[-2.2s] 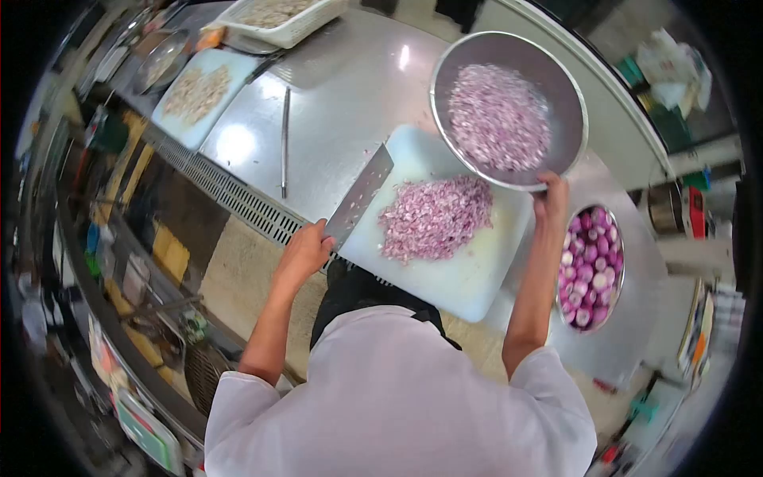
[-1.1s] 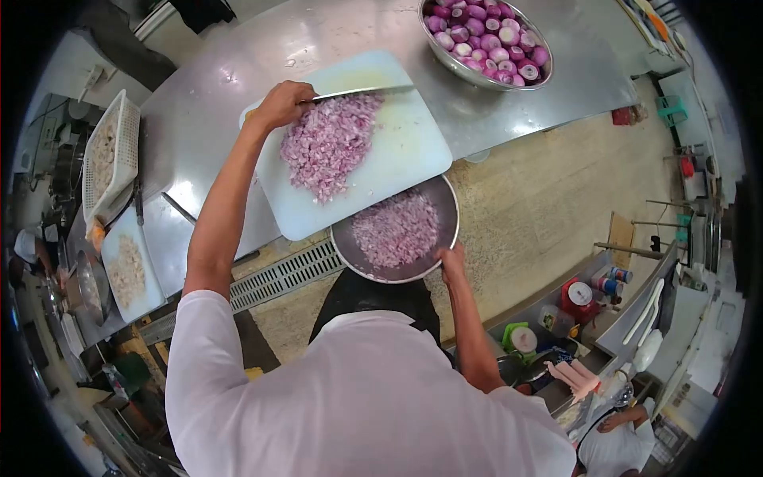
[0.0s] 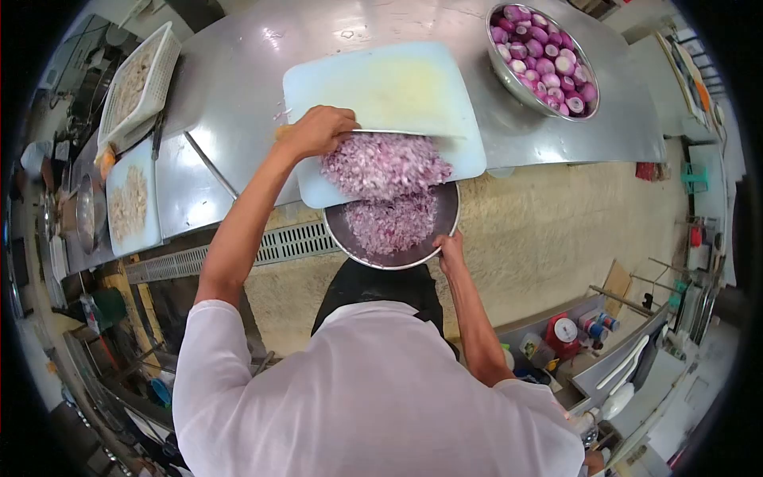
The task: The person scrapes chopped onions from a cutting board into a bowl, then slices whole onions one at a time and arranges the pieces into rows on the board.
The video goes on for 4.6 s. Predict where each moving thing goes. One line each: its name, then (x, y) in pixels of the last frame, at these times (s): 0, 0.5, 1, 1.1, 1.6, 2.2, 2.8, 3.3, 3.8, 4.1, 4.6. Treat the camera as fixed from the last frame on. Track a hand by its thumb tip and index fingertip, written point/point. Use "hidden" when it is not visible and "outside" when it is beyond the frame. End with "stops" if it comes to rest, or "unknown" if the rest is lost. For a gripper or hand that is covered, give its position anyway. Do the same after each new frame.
cleaver with wooden handle: (399, 134) (314, 95) (308, 128) (300, 94) (377, 167) (355, 171) (424, 206) (376, 144) (401, 158) (317, 148) (318, 144)
steel bowl of chopped onions: (391, 217) (389, 222) (391, 228) (397, 228) (397, 227) (391, 231) (433, 233) (482, 258) (461, 246) (511, 280) (397, 26)
pile of chopped red onion: (383, 166) (371, 164) (403, 164) (401, 162) (400, 210) hidden hidden hidden hidden hidden hidden
left hand: (343, 134)/(359, 125) (278, 136)/(279, 134) (279, 187)/(276, 186) (277, 137)/(277, 133) (315, 180)/(333, 169) (296, 212)/(305, 197) (371, 233)/(380, 226) (345, 199)/(348, 186) (354, 205)/(355, 198) (309, 185)/(310, 184) (287, 195)/(310, 184)
right hand: (434, 239)/(435, 222) (427, 248)/(432, 230) (427, 259)/(432, 239) (432, 258)/(437, 237) (434, 258)/(437, 240) (427, 262)/(432, 245) (451, 279)/(461, 266) (486, 311)/(498, 299) (469, 301)/(479, 296) (500, 346)/(515, 337) (456, 83)/(463, 75)

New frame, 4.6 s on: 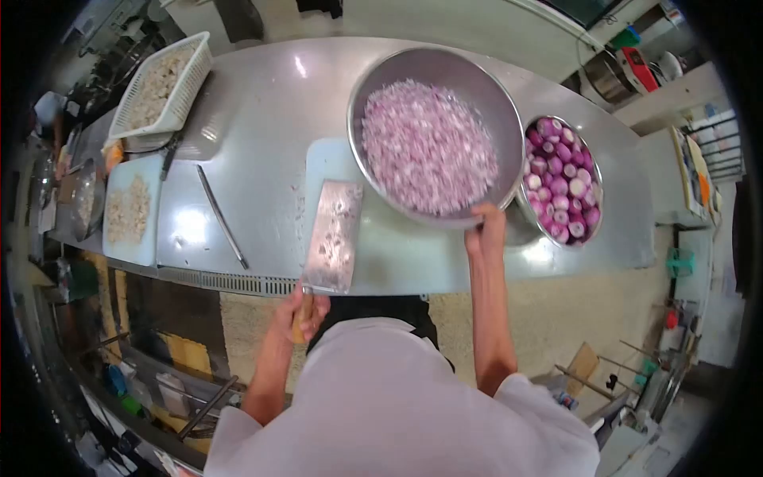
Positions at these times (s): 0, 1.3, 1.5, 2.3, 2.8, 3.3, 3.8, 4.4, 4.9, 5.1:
cleaver with wooden handle: (333, 238) (382, 73) (386, 79) (350, 214) (350, 213) (342, 210) (379, 233) (376, 210) (395, 207) (401, 204)
steel bowl of chopped onions: (436, 137) (455, 66) (450, 68) (411, 113) stops
peeled red onion: hidden hidden hidden hidden (578, 184) (388, 223) (388, 225) (388, 246) stops
left hand: (296, 285)/(318, 273) (369, 111)/(369, 131) (377, 108)/(374, 126) (330, 257)/(329, 263) (331, 257)/(330, 263) (328, 259)/(324, 240) (348, 292)/(347, 278) (354, 254)/(348, 243) (357, 266)/(359, 248) (362, 264)/(365, 246)
right hand: (475, 206)/(483, 197) (460, 101)/(453, 103) (458, 104)/(458, 101) (503, 160)/(509, 152) (572, 178)/(584, 176) (388, 217)/(391, 204) (398, 219)/(395, 217) (386, 245)/(384, 228) (390, 239)/(388, 237) (391, 238)/(388, 236)

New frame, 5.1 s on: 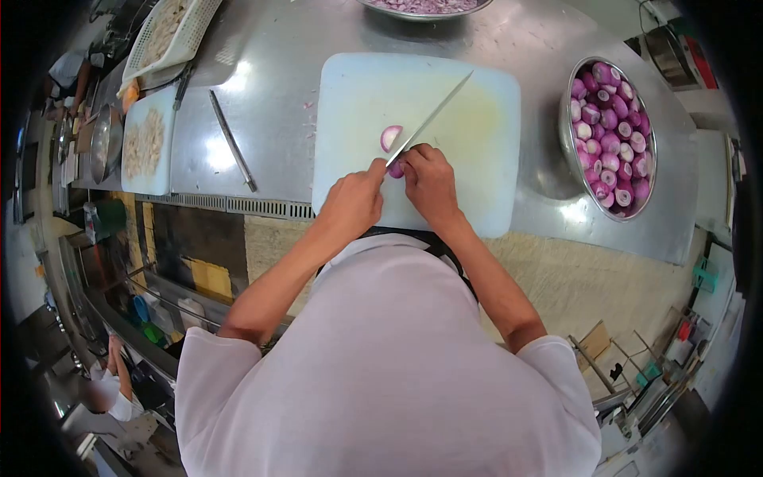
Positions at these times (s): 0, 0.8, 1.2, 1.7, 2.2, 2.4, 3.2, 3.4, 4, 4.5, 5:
cleaver with wooden handle: (423, 124) (446, 118) (452, 118) (451, 117) (357, 103) (359, 103) (395, 118) (400, 114) (407, 113) (417, 106) (357, 101)
peeled red onion: (397, 168) (401, 171) (402, 172) (402, 167) (452, 116) (492, 85) stops
red onion half: (391, 137) (391, 137) (391, 137) (391, 137) (391, 137) (391, 137) (386, 163) (385, 164) (390, 165) (392, 159) (414, 131)
left hand: (372, 190)/(377, 168) (388, 181)/(395, 161) (394, 179)/(400, 161) (396, 171)/(404, 148) (329, 175)/(327, 153) (332, 176)/(329, 151) (356, 200)/(355, 172) (367, 193)/(366, 165) (374, 202)/(372, 174) (388, 183)/(387, 158) (336, 183)/(334, 157)
right hand: (410, 164)/(406, 160) (414, 167)/(411, 164) (416, 170)/(413, 167) (416, 167)/(416, 164) (458, 117)/(454, 104) (489, 82)/(485, 68) (397, 158)/(392, 155) (398, 157)/(393, 154) (401, 159)/(398, 157) (407, 161)/(402, 158) (414, 135)/(410, 124)

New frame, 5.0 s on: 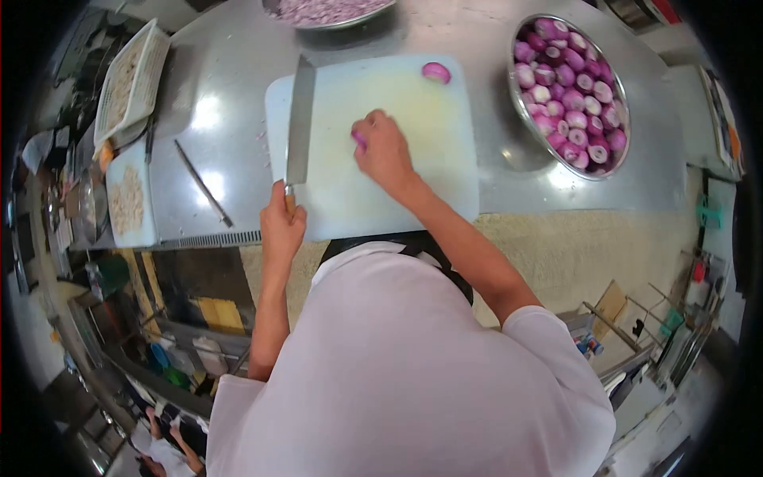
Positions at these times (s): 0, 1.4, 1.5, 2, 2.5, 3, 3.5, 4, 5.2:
cleaver with wooden handle: (299, 123) (303, 127) (312, 136) (350, 126) (317, 130) (333, 110) (345, 114) (352, 108) (289, 128)
red onion half: (360, 138) (433, 90) stops
peeled red onion: hidden (352, 146) (352, 146) (351, 146) (340, 169) (340, 172) (340, 172) (340, 167) (416, 105)
left hand: (296, 205)/(289, 181) (305, 194)/(293, 193) (307, 207)/(296, 206) (333, 197)/(323, 193) (312, 207)/(302, 187) (324, 188)/(315, 165) (327, 206)/(322, 187) (334, 192)/(328, 170) (290, 208)/(282, 189)
right hand: (361, 142)/(355, 132) (352, 139)/(353, 128) (356, 132)/(356, 125) (363, 141)/(359, 137) (345, 168)/(336, 158) (349, 162)/(341, 160) (351, 163)/(345, 162) (351, 162)/(348, 161) (421, 113)/(409, 101)

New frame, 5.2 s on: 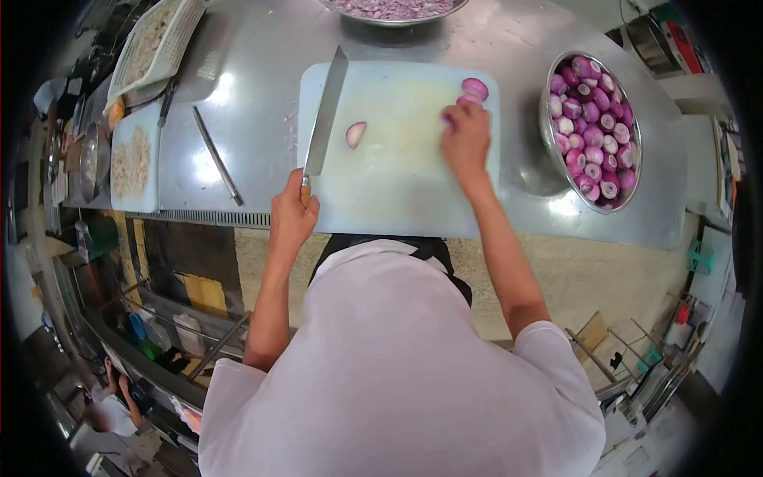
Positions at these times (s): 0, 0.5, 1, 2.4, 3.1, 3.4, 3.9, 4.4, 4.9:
cleaver with wooden handle: (325, 114) (327, 115) (374, 119) (396, 116) (325, 109) (326, 108) (328, 106) (348, 126) (389, 139)
red onion half: (355, 134) (369, 143) (360, 172) (362, 163) (453, 139) (465, 140) stops
peeled red onion: hidden hidden hidden hidden hidden (586, 161) (532, 141) (379, 156) (381, 153)
left hand: (312, 195)/(307, 175) (313, 193)/(305, 172) (344, 201)/(342, 174) (358, 196)/(359, 166) (313, 190)/(309, 167) (309, 190)/(307, 168) (312, 184)/(307, 156) (322, 212)/(317, 184) (346, 226)/(344, 205)
right hand: (456, 124)/(447, 111) (367, 148)/(368, 130) (371, 163)/(365, 158) (380, 167)/(377, 165) (453, 149)/(445, 138) (577, 150)/(589, 141) (521, 143)/(534, 121) (385, 163)/(386, 137) (399, 150)/(395, 144)

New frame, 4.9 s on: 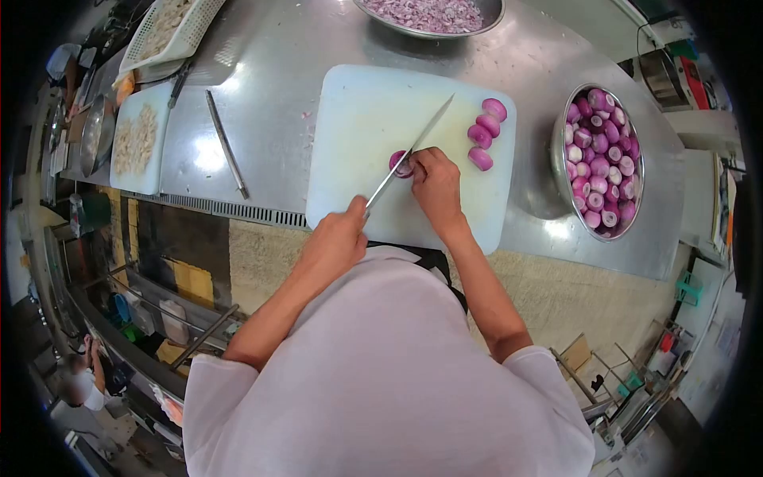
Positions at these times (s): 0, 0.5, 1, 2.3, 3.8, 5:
cleaver with wooden handle: (410, 150) (372, 130) (399, 125) (408, 116) (343, 126) (372, 113)
peeled red onion: (402, 163) (375, 180) (371, 176) (378, 175) (476, 178) (476, 178)
red onion half: hidden (355, 142) (355, 142) (355, 142) (357, 174) (360, 176)
left hand: (357, 232)/(359, 210) (339, 207)/(337, 182) (351, 204)/(350, 183) (353, 196)/(356, 171) (324, 205)/(318, 184) (353, 198)/(347, 174)
right hand: (417, 162)/(414, 155) (376, 179)/(375, 167) (387, 172)/(382, 169) (390, 174)/(388, 171) (368, 171)/(359, 166) (371, 169)/(365, 166)

